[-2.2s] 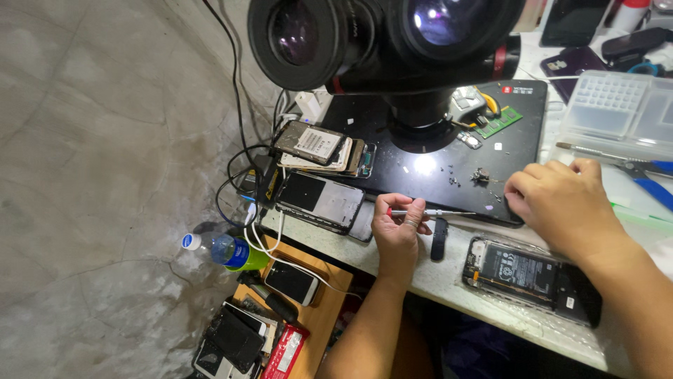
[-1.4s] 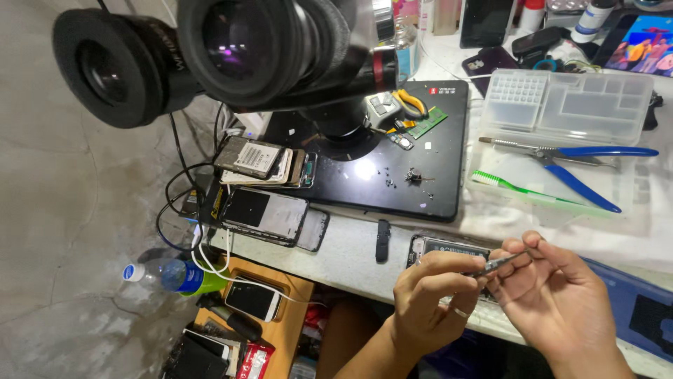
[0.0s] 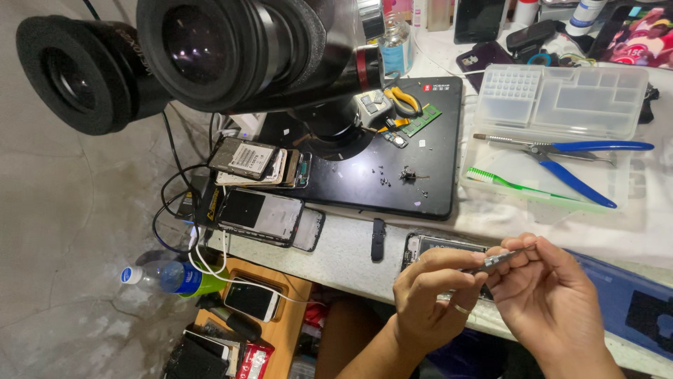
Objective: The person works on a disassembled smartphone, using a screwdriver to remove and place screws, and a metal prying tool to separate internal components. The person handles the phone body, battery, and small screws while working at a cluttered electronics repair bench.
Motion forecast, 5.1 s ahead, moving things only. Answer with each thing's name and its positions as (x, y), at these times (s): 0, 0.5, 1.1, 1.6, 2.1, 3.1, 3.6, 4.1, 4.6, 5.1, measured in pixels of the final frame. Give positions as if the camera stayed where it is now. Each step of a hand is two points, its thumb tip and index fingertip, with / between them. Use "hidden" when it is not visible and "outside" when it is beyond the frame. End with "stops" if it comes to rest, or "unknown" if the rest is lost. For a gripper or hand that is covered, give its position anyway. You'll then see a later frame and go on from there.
silver precision screwdriver: (488, 263) (482, 258) (444, 267) (489, 279) (517, 278) (535, 254) hidden hidden hidden hidden
left hand: (486, 277)/(467, 274) (478, 270)/(456, 266) (447, 270)/(422, 250) (503, 287)/(485, 267) (525, 282)/(526, 260) (542, 291)/(550, 270) (554, 307)/(554, 298) (543, 296)/(540, 284) (545, 310)/(542, 283) (555, 317)/(558, 304)
right hand: (546, 239)/(532, 244) (550, 239)/(528, 241) (581, 264)/(572, 245) (567, 300)/(519, 268) (564, 298)/(525, 273) (544, 301)/(538, 267) (547, 304)/(535, 273) (544, 297)/(531, 266) (541, 304)/(527, 268) (533, 295)/(525, 264)

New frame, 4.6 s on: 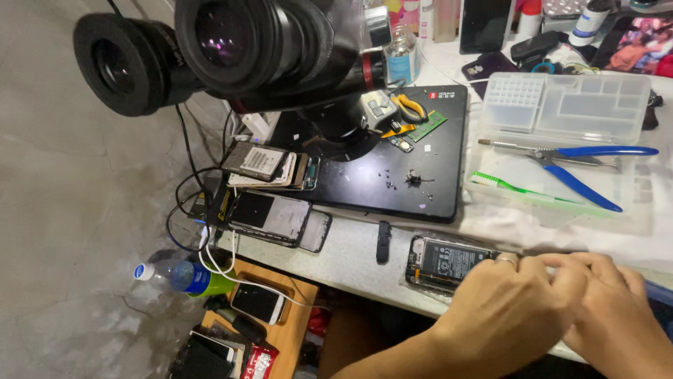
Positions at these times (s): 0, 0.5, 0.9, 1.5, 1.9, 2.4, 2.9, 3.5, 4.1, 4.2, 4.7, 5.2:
silver precision screwdriver: hidden hidden hidden (404, 238) (413, 250) (410, 246) stops
short wooden stick: hidden hidden hidden hidden hidden (428, 179) (426, 178) (425, 178) (423, 176) (424, 177) (409, 170) (402, 175)
small magnet with screws stuck to it: (413, 178) (413, 178) (413, 178) (413, 178) (413, 178) (424, 171) (429, 169) (424, 171) (422, 165) stops
left hand: (549, 315)/(546, 288) (558, 321)/(561, 308) (544, 306)/(555, 290) (396, 232)/(392, 232) (410, 243)/(399, 244) (409, 239)/(399, 242) stops
right hand: (548, 312)/(534, 276) (541, 304)/(533, 273) (538, 300)/(540, 277) (529, 281)/(534, 269) (442, 194)/(446, 185) (429, 168)/(427, 163) (439, 164)/(434, 159) (436, 177)/(428, 170) (428, 170)/(427, 164) (429, 171)/(427, 163) (416, 163)/(414, 154) (439, 156)/(435, 146)

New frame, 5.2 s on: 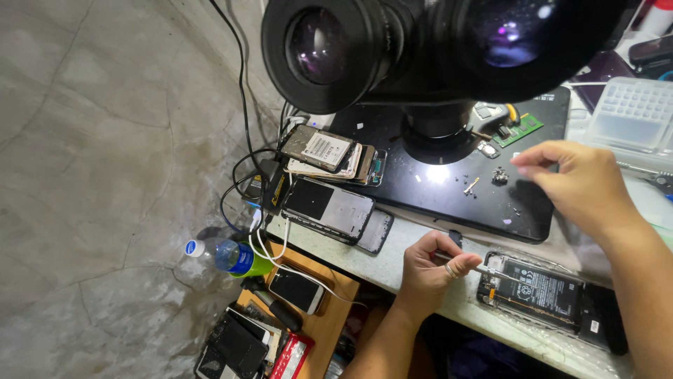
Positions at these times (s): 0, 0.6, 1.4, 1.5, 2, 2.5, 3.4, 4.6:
right hand: (521, 171)/(517, 159) (505, 177)/(505, 166) (513, 178)/(498, 175) (513, 182)/(496, 175) (512, 184)/(501, 176) (581, 213)/(569, 185) outside outside

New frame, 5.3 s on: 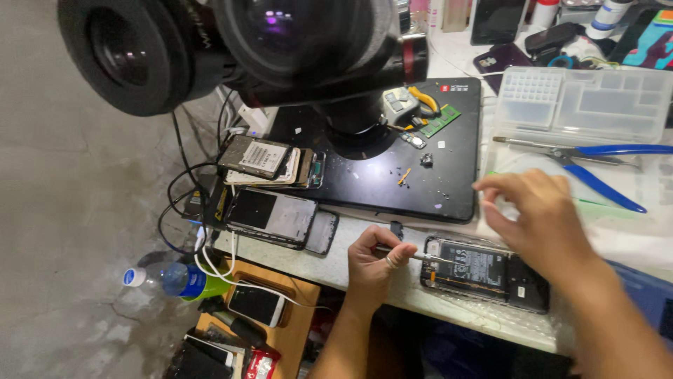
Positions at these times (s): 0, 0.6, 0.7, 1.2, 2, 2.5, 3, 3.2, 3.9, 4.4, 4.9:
small magnet with screws stuck to it: (426, 160) (426, 160) (426, 160) (427, 159) (418, 180) (404, 170) (417, 183) stops
right hand: (488, 208)/(483, 190) (457, 173)/(454, 160) (473, 187)/(472, 174) (422, 178)/(425, 178) (423, 187)/(423, 174) (407, 179)/(409, 166) (447, 192)/(444, 169) (571, 189)/(574, 185) (604, 232)/(603, 220) (610, 230)/(604, 220) (607, 229)/(613, 225)

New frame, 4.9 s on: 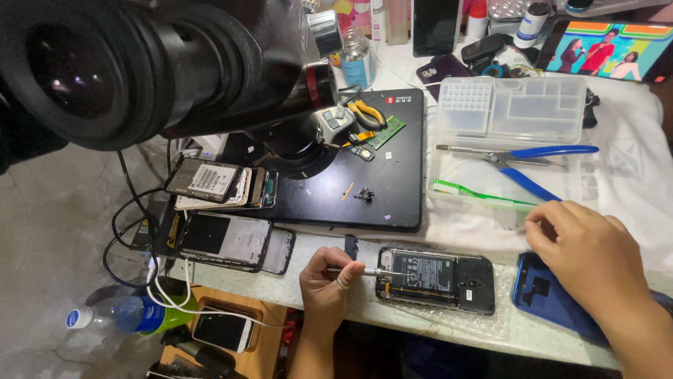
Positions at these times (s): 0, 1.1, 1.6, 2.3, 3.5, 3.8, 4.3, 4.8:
silver precision screwdriver: (366, 271) (446, 284) (446, 284) (447, 282) (440, 276) (429, 259) hidden hidden
left hand: (361, 265)/(350, 269) (451, 297)/(437, 299) (454, 296)/(438, 296) (453, 295)/(440, 294) (443, 286)/(424, 289) (433, 262)/(420, 259) (480, 257)/(487, 244) (489, 265)/(491, 245)
right hand: (533, 230)/(538, 226) (499, 248)/(491, 252) (501, 247)/(489, 247) (500, 248)/(489, 247) (510, 246)/(495, 247) (586, 226)/(586, 239) (492, 281)/(511, 232) (489, 283)/(508, 236)

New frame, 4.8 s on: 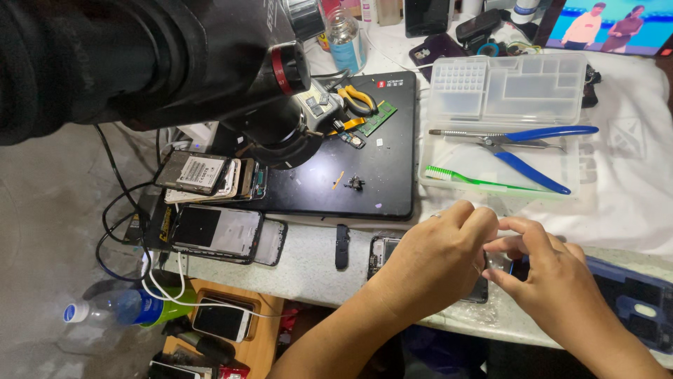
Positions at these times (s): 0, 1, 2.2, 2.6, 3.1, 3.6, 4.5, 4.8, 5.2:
silver precision screwdriver: hidden hidden hidden hidden (384, 224) (342, 257) (362, 297) (378, 310) (373, 298)
left hand: (483, 256)/(484, 235) (513, 249)/(520, 231) (507, 250)/(512, 223) (523, 263)/(525, 237) (377, 228)/(370, 225) (325, 249)/(322, 257) (363, 295)/(355, 288) (373, 297)/(376, 292) (364, 295)/(367, 288)
right hand: (486, 273)/(506, 224) (493, 272)/(514, 230) (493, 272)/(516, 229) (496, 273)/(508, 250) (484, 276)/(485, 236) (442, 303)/(438, 291) (433, 295)/(432, 282) (433, 297)/(431, 282) (432, 302)/(415, 287)

